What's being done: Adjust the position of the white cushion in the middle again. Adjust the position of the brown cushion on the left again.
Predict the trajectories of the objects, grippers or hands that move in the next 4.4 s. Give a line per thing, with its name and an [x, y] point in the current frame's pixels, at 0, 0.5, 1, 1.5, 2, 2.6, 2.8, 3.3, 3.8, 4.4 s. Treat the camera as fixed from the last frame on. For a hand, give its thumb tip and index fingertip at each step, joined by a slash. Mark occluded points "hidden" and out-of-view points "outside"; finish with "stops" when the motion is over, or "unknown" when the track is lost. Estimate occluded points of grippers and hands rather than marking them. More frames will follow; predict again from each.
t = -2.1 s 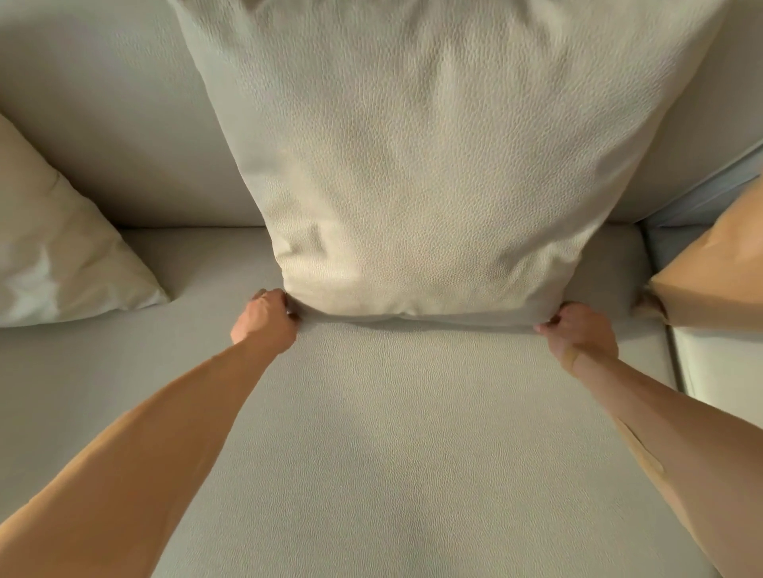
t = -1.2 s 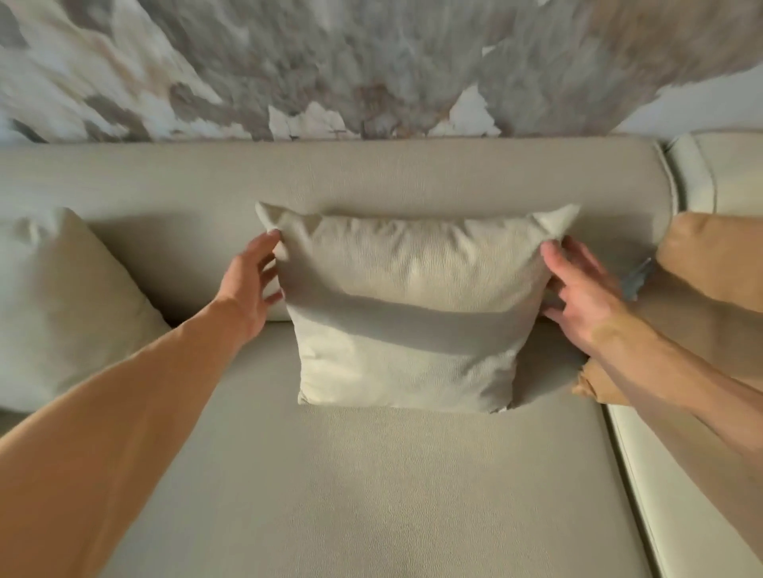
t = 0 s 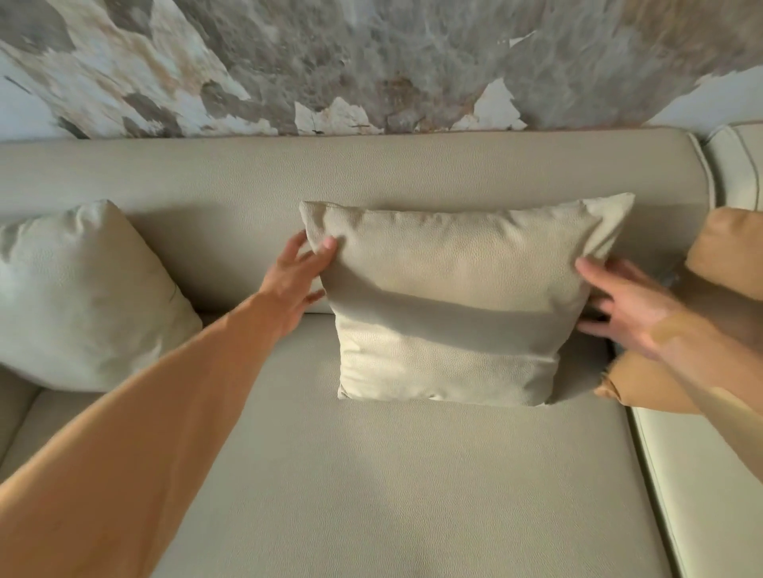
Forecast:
white leather cushion: [453, 301] [443, 299] [429, 299] [423, 308] stops
left hand: [344, 250]/[329, 237] [356, 308]/[320, 256] [343, 307]/[302, 256] [312, 353]/[270, 254] outside unknown
right hand: [564, 271]/[577, 255] [523, 334]/[537, 301] [494, 320]/[528, 298] [474, 361]/[524, 282] outside unknown

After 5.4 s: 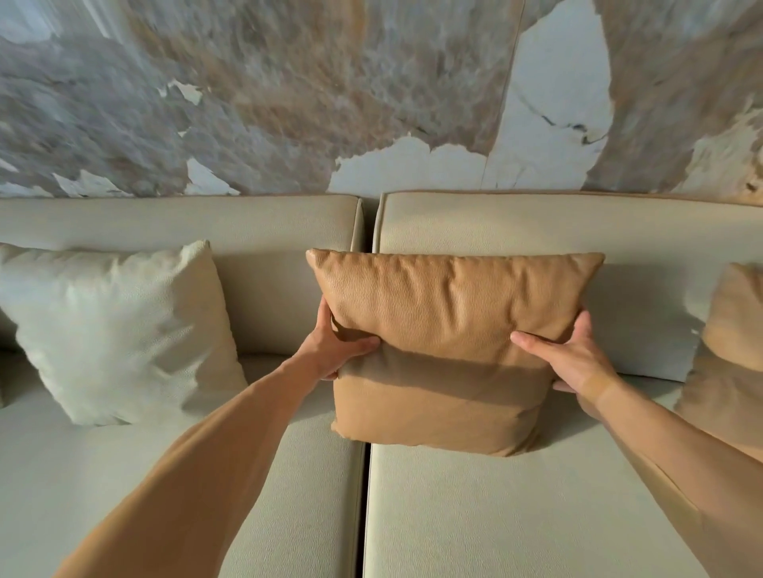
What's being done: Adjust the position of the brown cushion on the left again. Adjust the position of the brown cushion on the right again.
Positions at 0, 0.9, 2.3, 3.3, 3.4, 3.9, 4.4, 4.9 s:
brown leather cushion: [448, 350] [488, 351] [487, 355] [482, 359] [482, 359] [467, 360] stops
left hand: [384, 340]/[337, 292] [388, 415]/[373, 352] [406, 381]/[392, 342] [401, 324]/[361, 277] [403, 327]/[363, 275] [365, 382]/[330, 285] unknown
right hand: [514, 332]/[571, 301] [538, 411]/[573, 372] [557, 417]/[560, 369] [595, 325]/[618, 311] [592, 333]/[620, 313] [701, 410]/[713, 325] unknown

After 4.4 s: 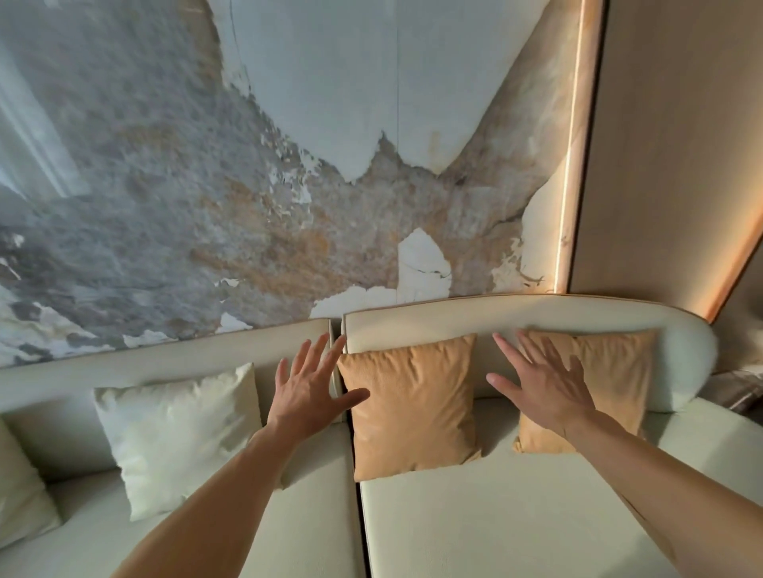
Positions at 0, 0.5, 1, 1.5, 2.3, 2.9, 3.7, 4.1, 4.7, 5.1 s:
brown leather cushion: [590, 389] [590, 389] [590, 389] [590, 389] [590, 389] [569, 393] [603, 393] [591, 390] [587, 392] [602, 397]
left hand: [367, 389]/[341, 331] [468, 393]/[420, 332] [643, 395]/[581, 329] [649, 361]/[592, 313] [577, 378]/[537, 351] [569, 397]/[529, 364] [598, 405]/[558, 368] [561, 456]/[550, 431] [540, 449]/[539, 442] [558, 332]/[546, 331]
right hand: [493, 370]/[500, 330] [615, 378]/[617, 334] outside outside [669, 379]/[680, 357] [626, 392]/[641, 375] [660, 397]/[674, 378] [670, 468]/[675, 449] [675, 469]/[677, 458] [686, 345]/[692, 338]

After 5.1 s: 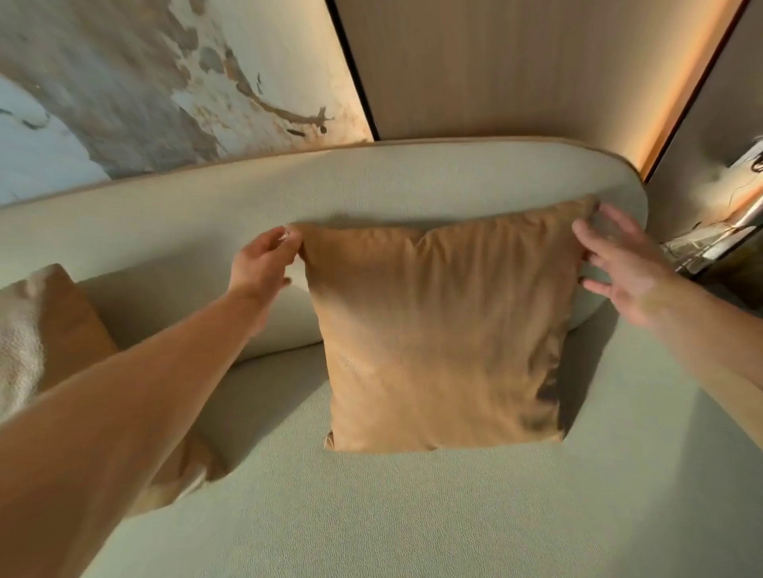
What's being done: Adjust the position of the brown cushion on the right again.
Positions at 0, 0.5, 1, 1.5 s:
brown leather cushion: [441, 334] [429, 315] [430, 317] [436, 328]
left hand: [299, 231]/[294, 229] [281, 219]/[278, 212] [335, 343]/[314, 312] [371, 377]/[345, 336]
right hand: [572, 223]/[591, 204] [592, 201]/[603, 195] [516, 339]/[539, 307] [516, 344]/[528, 330]

